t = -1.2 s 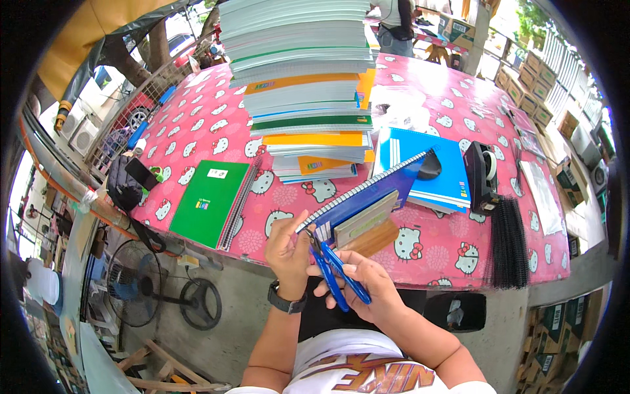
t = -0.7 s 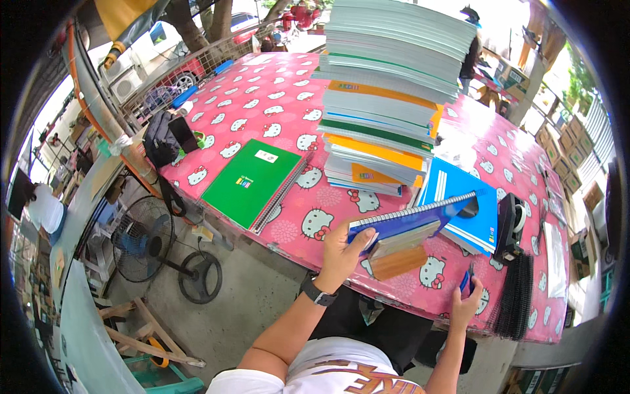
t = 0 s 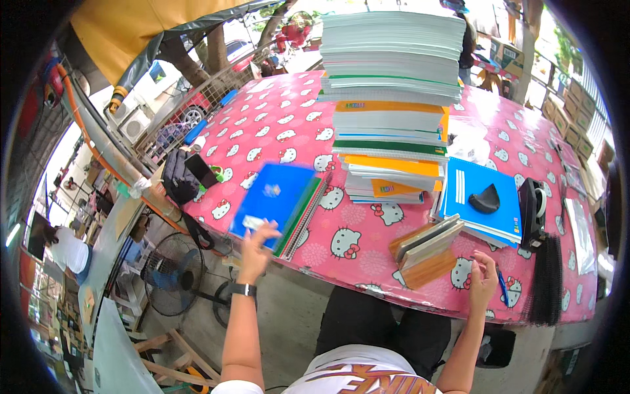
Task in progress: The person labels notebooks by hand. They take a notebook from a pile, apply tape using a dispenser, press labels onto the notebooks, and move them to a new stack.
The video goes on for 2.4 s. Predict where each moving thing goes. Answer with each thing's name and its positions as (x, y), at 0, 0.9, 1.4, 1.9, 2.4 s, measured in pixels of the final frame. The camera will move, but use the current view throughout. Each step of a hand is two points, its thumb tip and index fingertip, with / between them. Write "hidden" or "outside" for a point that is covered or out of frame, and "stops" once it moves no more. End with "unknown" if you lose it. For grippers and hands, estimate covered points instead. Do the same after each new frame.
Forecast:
dark blue spiral notebook: (273, 204) (278, 208) (285, 208) stops
left hand: (268, 246)/(274, 230) (303, 242)/(296, 218) (261, 231)/(254, 217) (145, 255)/(145, 262) (149, 271)/(146, 275)
right hand: (476, 265)/(478, 257) (364, 284)/(360, 279) (291, 291)/(284, 284) (221, 241)/(218, 218) (229, 228)/(226, 214)

